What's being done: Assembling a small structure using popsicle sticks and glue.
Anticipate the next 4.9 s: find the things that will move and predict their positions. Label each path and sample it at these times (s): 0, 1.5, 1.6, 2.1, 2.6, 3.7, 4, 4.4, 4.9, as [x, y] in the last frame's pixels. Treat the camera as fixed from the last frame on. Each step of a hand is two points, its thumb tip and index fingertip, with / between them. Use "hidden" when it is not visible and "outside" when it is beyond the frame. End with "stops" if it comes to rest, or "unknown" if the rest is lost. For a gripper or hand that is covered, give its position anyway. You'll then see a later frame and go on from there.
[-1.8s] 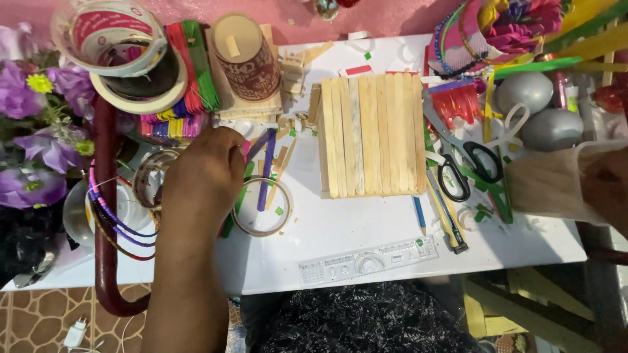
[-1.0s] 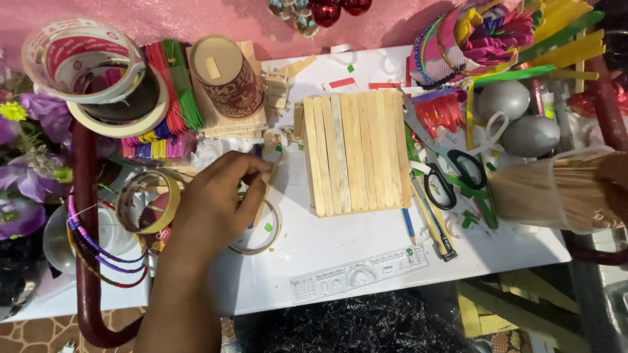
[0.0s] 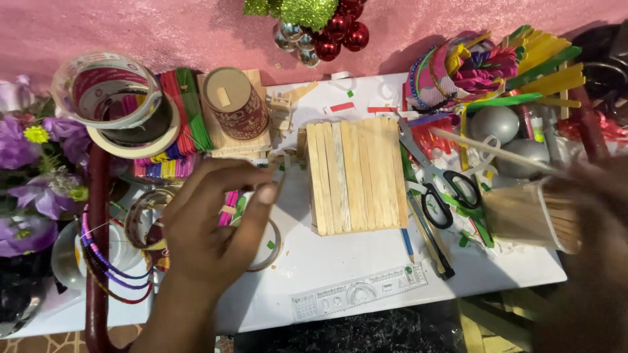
plain wooden popsicle stick: [498, 153] [352, 110] [353, 110] [352, 112] [351, 114] stops
left hand: [268, 185]/[265, 175] [289, 112]/[313, 94] [292, 113]/[315, 94] [297, 115]/[319, 95] [296, 114]/[323, 99] [296, 116]/[324, 104] [296, 116]/[323, 107] [297, 117]/[322, 113] [297, 117]/[322, 114]
right hand: [575, 201]/[546, 191] [409, 117]/[404, 110] [408, 118]/[405, 112] [408, 120]/[405, 116] [408, 120]/[402, 116] stops

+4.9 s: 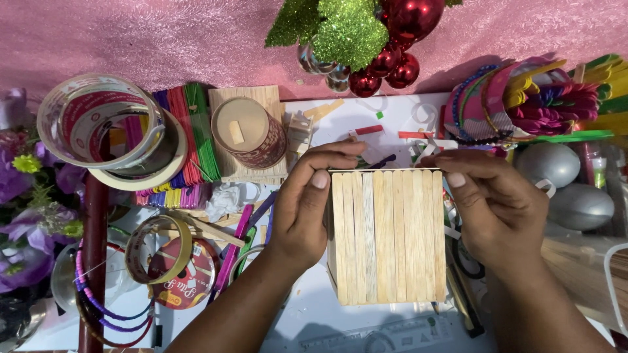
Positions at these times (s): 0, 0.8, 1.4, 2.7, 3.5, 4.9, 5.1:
plain wooden popsicle stick: [385, 170] [385, 170] [384, 169] [383, 170] [397, 162] [434, 149] [446, 148]
left hand: [322, 174]/[351, 167] [322, 175]/[351, 167] [325, 176]/[350, 167] [323, 175]/[350, 166] [345, 178]/[347, 149] [366, 171]/[370, 149] [362, 236]/[362, 184]
right hand: [454, 176]/[443, 169] [452, 177]/[442, 169] [449, 177]/[442, 167] [451, 175]/[440, 169] [463, 166]/[460, 162] [507, 162]/[509, 152] [522, 164]/[524, 158]

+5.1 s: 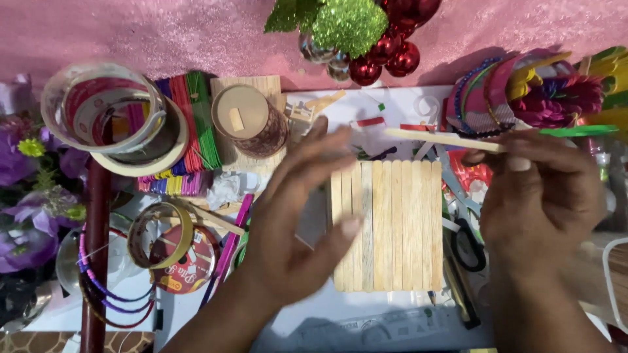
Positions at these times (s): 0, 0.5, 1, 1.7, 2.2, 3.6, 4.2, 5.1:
plain wooden popsicle stick: [446, 140] [469, 137] [461, 140] [452, 144] [450, 146] [555, 298] [480, 199] [474, 198]
greyish popsicle stick: [367, 226] [367, 226] [368, 229] [368, 281] [375, 344] [236, 234] stops
left hand: [359, 223]/[360, 172] [371, 284]/[353, 295] [374, 290]/[359, 300] [374, 339]/[375, 339] outside [358, 333]/[358, 298] outside [297, 223]/[305, 159]
right hand: [523, 156]/[525, 151] [549, 166]/[539, 162] [546, 164]/[542, 163] [539, 170]/[537, 166] [536, 169]/[530, 169] outside [604, 203]/outside [463, 121]/[444, 129]

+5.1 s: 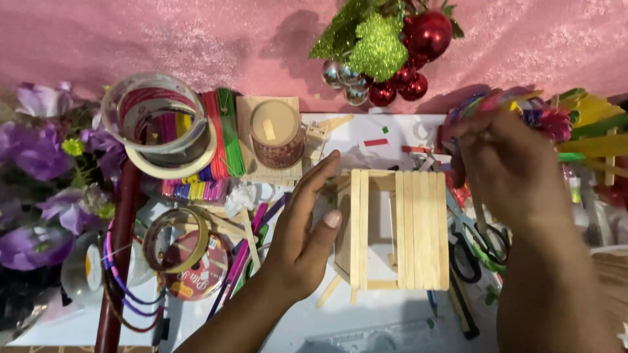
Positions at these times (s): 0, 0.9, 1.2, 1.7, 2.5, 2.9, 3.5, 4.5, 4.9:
popsicle stick box structure: [394, 228] [394, 228] [394, 228] [394, 228] [394, 228] [401, 257] [393, 279] outside outside
plain wooden popsicle stick: [476, 201] [382, 197] hidden hidden hidden hidden hidden hidden hidden
small translucent glue bottle: hidden [362, 173] [362, 173] [362, 173] [362, 173] [362, 173] hidden [367, 194] [393, 159]
left hand: [331, 213]/[334, 161] [327, 200]/[343, 172] [228, 237]/[278, 214] outside/[108, 324] [367, 351]/[328, 205] [368, 328]/[328, 192] [357, 345]/[292, 203] outside/[131, 299] outside/[164, 283]
right hand: [465, 136]/[448, 142] [448, 202]/[427, 200] [466, 194]/[443, 184] [492, 157]/[482, 178] [477, 257]/[462, 234] [459, 289]/[447, 271] [462, 290]/[449, 269] [370, 213]/[375, 175] [387, 162]/[392, 162]

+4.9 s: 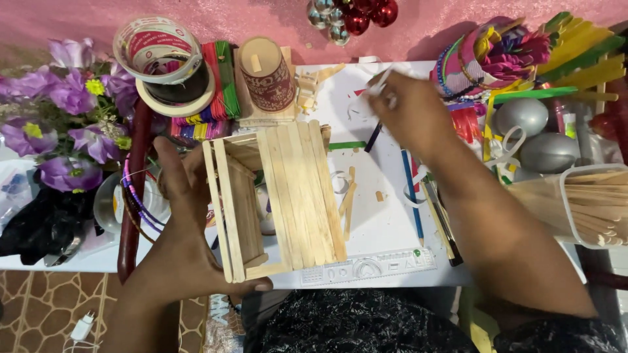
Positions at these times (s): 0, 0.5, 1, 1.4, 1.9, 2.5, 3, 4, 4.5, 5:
popsicle stick box structure: [275, 199] [283, 188] [271, 185] [282, 182] [320, 172] [359, 170] [362, 172] [371, 175] stops
small translucent glue bottle: [374, 91] [412, 69] [410, 75] stops
left hand: [263, 281]/[154, 140] [272, 268]/[172, 126] [264, 268]/[159, 128] [273, 264]/[164, 121] [306, 254]/[218, 109] [340, 240]/[286, 115] [344, 243]/[299, 117] [322, 159]/[352, 149] [333, 158]/[342, 151] [305, 165]/[321, 147]
right hand: [370, 96]/[376, 98] [402, 72]/[421, 75] [415, 77]/[435, 68] [354, 188]/[353, 170] [403, 221]/[379, 212] [450, 190]/[439, 175] [461, 161]/[454, 152] [456, 135]/[450, 129] [456, 136]/[448, 135] [531, 159]/[481, 142]

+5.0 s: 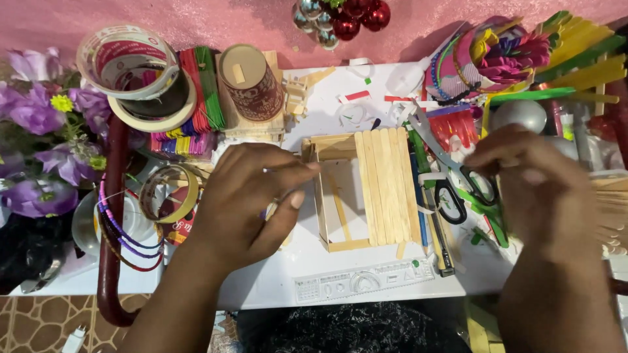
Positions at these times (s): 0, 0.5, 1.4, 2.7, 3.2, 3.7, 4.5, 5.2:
plain wooden popsicle stick: hidden [401, 133] [352, 179] [357, 185] [355, 187] [356, 184] stops
left hand: [297, 192]/[313, 172] [377, 196]/[363, 203] [367, 260]/[343, 233] [378, 248]/[350, 226] [377, 248]/[348, 225] [377, 246]/[354, 219] [376, 246]/[357, 216] [376, 245]/[361, 207]
right hand: [542, 183]/[485, 160] [423, 66]/[383, 83] [347, 133]/[343, 118] [364, 126]/[341, 131] [358, 128]/[340, 131] [362, 125]/[342, 130] [354, 129]/[342, 129] [376, 121]/[354, 118]

